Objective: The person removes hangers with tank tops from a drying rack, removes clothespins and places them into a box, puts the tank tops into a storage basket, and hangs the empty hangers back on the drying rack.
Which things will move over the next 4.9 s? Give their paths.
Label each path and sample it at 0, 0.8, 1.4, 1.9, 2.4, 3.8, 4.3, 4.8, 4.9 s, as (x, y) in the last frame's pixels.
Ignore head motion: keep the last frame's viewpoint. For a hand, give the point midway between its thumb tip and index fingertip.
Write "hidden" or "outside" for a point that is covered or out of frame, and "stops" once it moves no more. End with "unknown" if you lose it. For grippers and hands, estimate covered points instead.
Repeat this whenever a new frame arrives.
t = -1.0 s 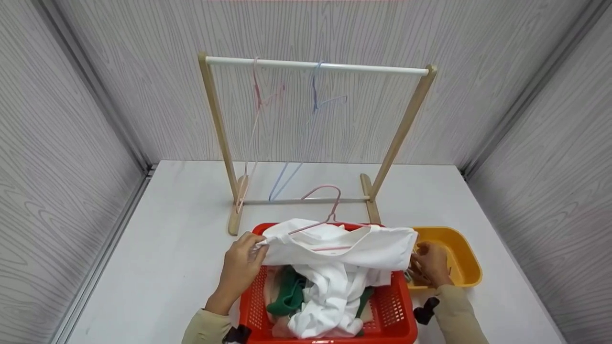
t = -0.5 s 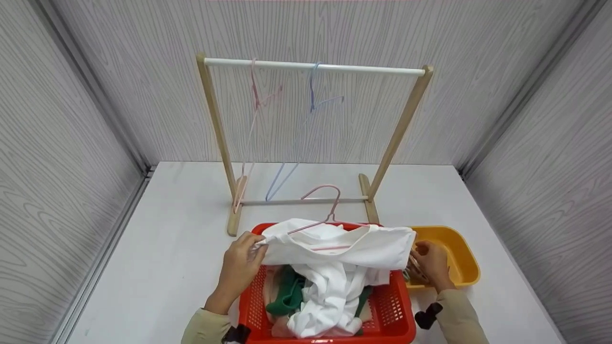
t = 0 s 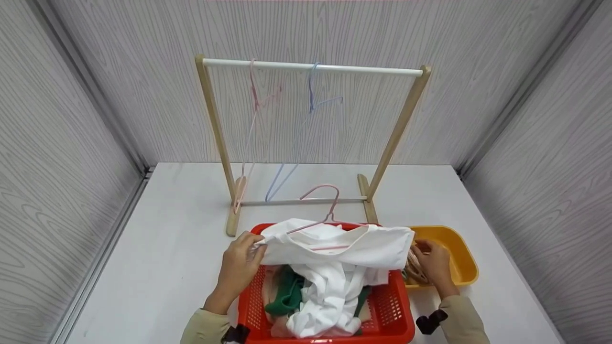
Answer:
pink wire hanger: (330, 224) (329, 223) (329, 223) (329, 223) (331, 224) (324, 223) (318, 223) stops
left hand: (261, 240) (261, 240) (262, 240) (262, 240) (262, 240) (270, 237) (280, 231) stops
right hand: (410, 239) (414, 228) (409, 222) (397, 224) (382, 230) (380, 232) (375, 232) stops

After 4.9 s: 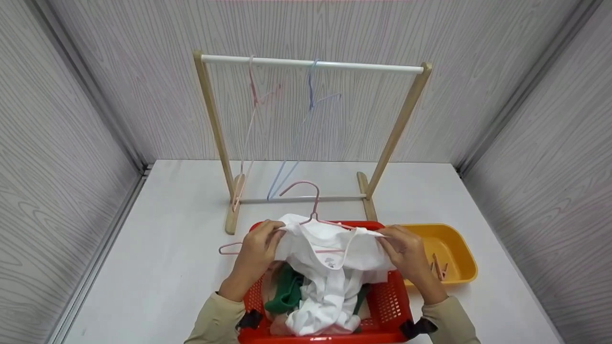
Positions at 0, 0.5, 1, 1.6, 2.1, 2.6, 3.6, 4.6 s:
pink wire hanger: (314, 222) (309, 221) (302, 219) (295, 216) (291, 214) (305, 223) (323, 237) (386, 235)
left hand: (282, 227) (277, 226) (271, 225) (263, 221) (261, 221) (274, 227) (290, 237) (269, 227)
right hand: (372, 232) (384, 232) (401, 231) (402, 241) (386, 264) (349, 307) (379, 245) (446, 250)

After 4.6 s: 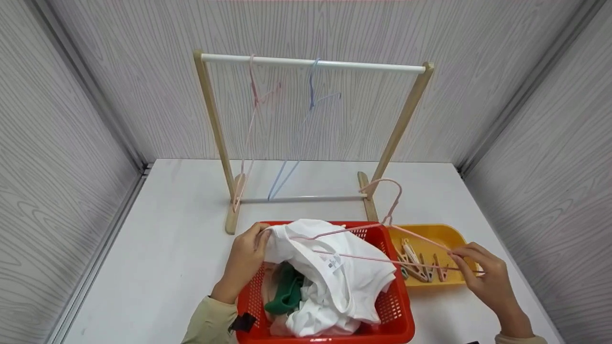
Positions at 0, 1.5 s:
pink wire hanger: (387, 236) (407, 126)
left hand: (269, 227) (289, 270)
right hand: (447, 251) (448, 178)

